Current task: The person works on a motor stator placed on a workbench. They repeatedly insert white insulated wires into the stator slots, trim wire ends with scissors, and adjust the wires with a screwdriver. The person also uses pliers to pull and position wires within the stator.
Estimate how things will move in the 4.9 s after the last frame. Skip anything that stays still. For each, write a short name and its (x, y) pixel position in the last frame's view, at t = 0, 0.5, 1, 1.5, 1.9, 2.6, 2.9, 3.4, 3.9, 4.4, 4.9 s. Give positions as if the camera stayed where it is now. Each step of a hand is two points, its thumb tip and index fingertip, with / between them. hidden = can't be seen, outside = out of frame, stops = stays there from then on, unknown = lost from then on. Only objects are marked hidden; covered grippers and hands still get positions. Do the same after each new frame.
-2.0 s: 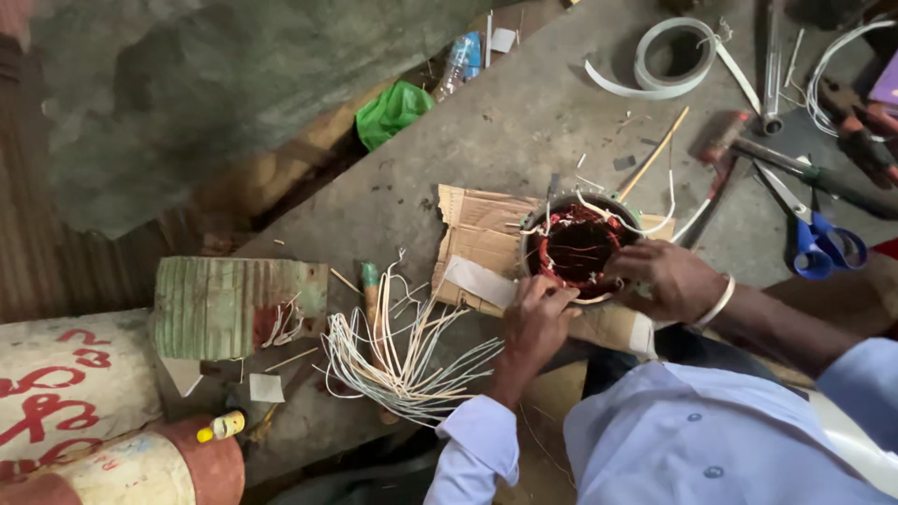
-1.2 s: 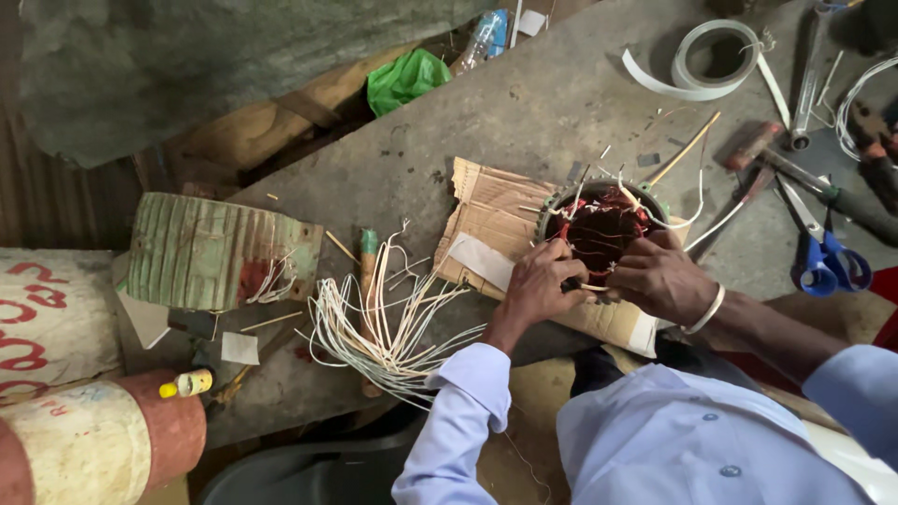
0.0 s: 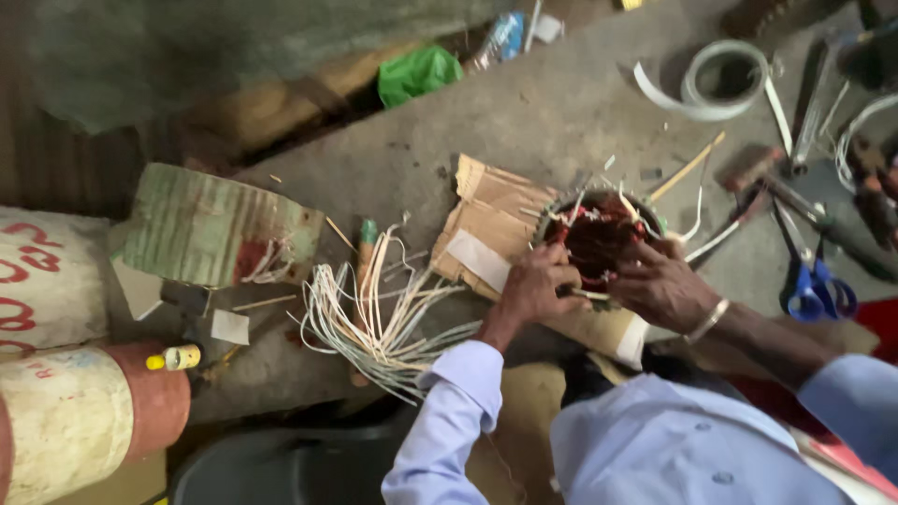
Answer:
left hand: (588, 308)/(574, 285) (593, 300)/(591, 287) (563, 287)/(569, 278) (558, 268)/(560, 270) (556, 261)/(561, 264) (567, 245)/(568, 248) (491, 220)/(499, 215) (522, 253)/(531, 227) (584, 349)/(567, 332) (522, 312)/(523, 313) (622, 315)/(604, 300)
right hand: (618, 304)/(613, 294) (634, 300)/(618, 282) (625, 294)/(609, 282) (604, 291)/(615, 281) (601, 280)/(606, 277) (590, 293)/(592, 270) (700, 282)/(702, 267) (703, 247)/(666, 247) (646, 141)/(637, 151) (770, 273)/(781, 243) (760, 252)/(783, 231)

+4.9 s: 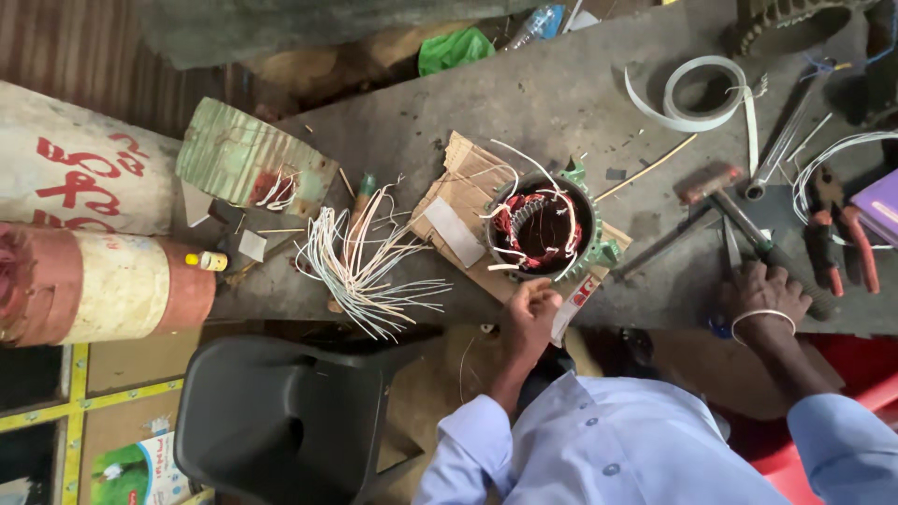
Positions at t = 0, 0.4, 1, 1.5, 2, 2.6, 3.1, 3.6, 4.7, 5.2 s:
blue-handled scissors: (732, 274) (746, 298) (773, 339) (643, 292) (651, 279) (683, 232) (687, 237) (620, 314) (697, 344) (691, 300)
left hand: (556, 298)/(546, 282) (593, 263)/(592, 248) (606, 272)/(621, 268) (610, 274)/(618, 267) (598, 279)/(613, 274) (617, 277)/(619, 272) (611, 273)/(621, 268) (608, 271)/(611, 266) stops
right hand: (719, 272)/(750, 257) (710, 278)/(756, 257) (811, 306)/(798, 303) (612, 313)/(642, 294) (623, 305)/(639, 286) (655, 293)/(659, 281) (636, 299)/(655, 252) (644, 278)/(636, 302) (716, 300)/(721, 293) (657, 307)/(679, 289)

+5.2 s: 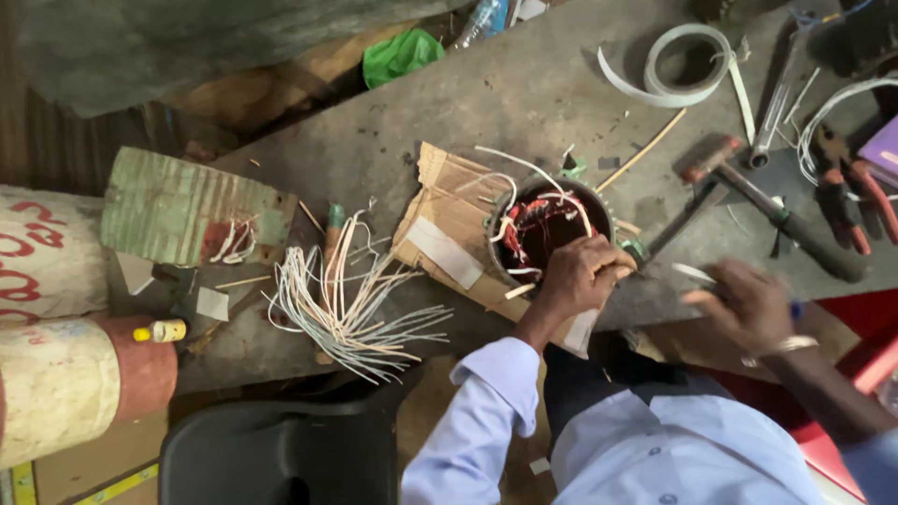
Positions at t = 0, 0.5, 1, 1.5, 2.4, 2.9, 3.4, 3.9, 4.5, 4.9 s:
blue-handled scissors: (737, 290) (724, 218) (724, 290) (675, 261) (759, 289) (704, 350) (679, 362) (693, 279) (764, 251) (709, 314)
right hand: (682, 298)/(700, 274) (655, 283)/(651, 266) (669, 280)/(667, 269) (648, 240)/(651, 233) (684, 307)/(686, 289) (700, 302)/(704, 277) (682, 297)/(672, 295) (638, 300)/(660, 269) (678, 293)/(686, 274) (657, 319)/(661, 257)

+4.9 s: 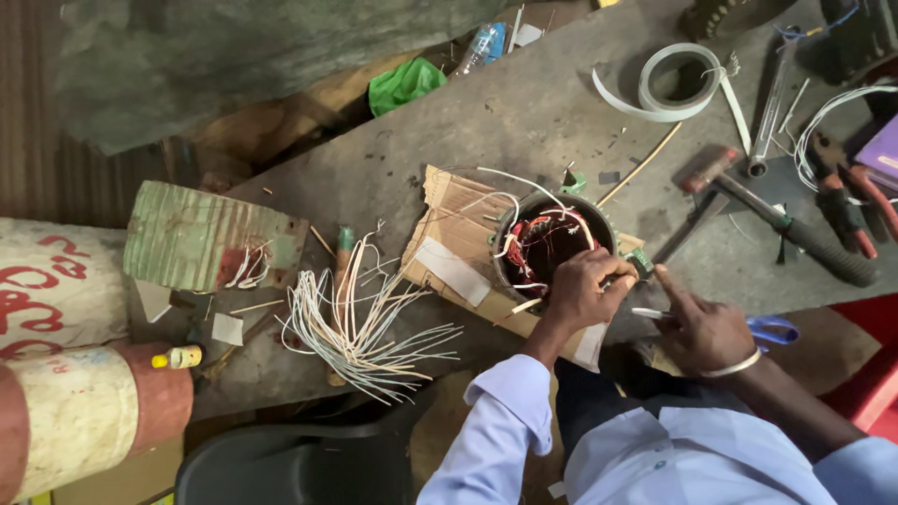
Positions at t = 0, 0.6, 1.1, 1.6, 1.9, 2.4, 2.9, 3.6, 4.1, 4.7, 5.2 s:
blue-handled scissors: (718, 323) (700, 319) (701, 318) (713, 279) (721, 337) (707, 367) (672, 361) (711, 333) (743, 225) (763, 223) (692, 366)
right hand: (667, 330)/(666, 267) (659, 332)/(628, 299) (661, 298)/(676, 282) (663, 308)/(676, 282) (690, 312)/(679, 292) (693, 311)/(687, 292) (665, 294)/(659, 296) (683, 292)/(684, 299) (664, 300)/(662, 273) (673, 302)/(665, 289) (697, 309)/(694, 291)

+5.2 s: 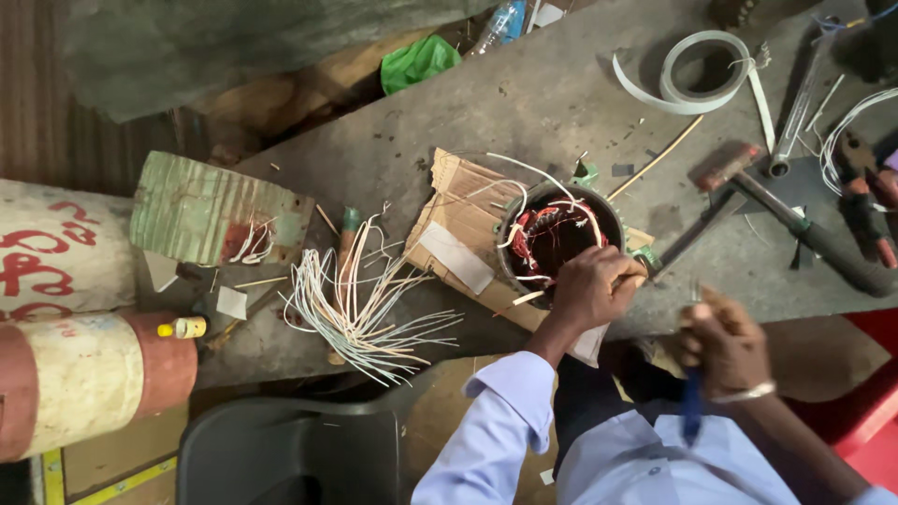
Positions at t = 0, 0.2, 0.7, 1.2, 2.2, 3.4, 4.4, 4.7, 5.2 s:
blue-handled scissors: (693, 368) (668, 371) (651, 338) (757, 260) (657, 362) (777, 322) (763, 257) (755, 250) (755, 296)
left hand: (639, 281)/(639, 275) (642, 279)/(640, 276) (638, 278)/(636, 276) (634, 280)/(637, 278) (637, 278)/(633, 276) (641, 272)/(643, 268) (661, 269)/(654, 252) (648, 261)/(646, 252) (652, 258)/(649, 251)
right hand: (703, 310)/(701, 292) (673, 301)/(664, 298) (655, 287)/(645, 293) (672, 304)/(670, 276) (677, 297)/(674, 280) (743, 285)/(754, 286) (699, 274)/(672, 245) (683, 269)/(657, 239) (675, 231)/(675, 254)

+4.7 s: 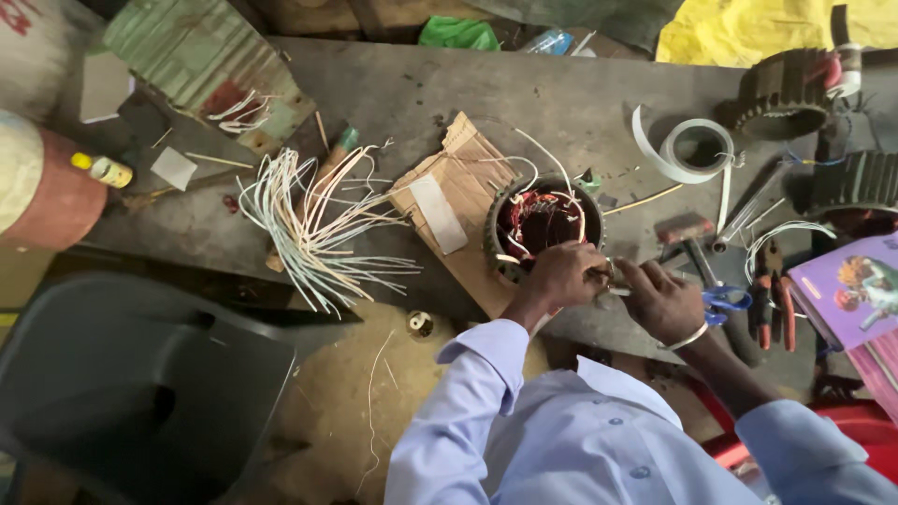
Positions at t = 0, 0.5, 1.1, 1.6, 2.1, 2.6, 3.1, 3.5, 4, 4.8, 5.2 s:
blue-handled scissors: (688, 296) (668, 337) (659, 338) (655, 332) (673, 356) (641, 346) (642, 343) (670, 304) (695, 242) (672, 324) (643, 316)
right hand: (626, 295)/(619, 261) (630, 264)/(621, 284) (630, 301)/(622, 285) (629, 284)/(621, 276) (646, 295)/(637, 276) (633, 289)/(625, 273) (636, 287)/(630, 286) (628, 294)/(634, 284) (626, 293)/(632, 274) (644, 274)/(645, 292) (607, 294)/(620, 286)

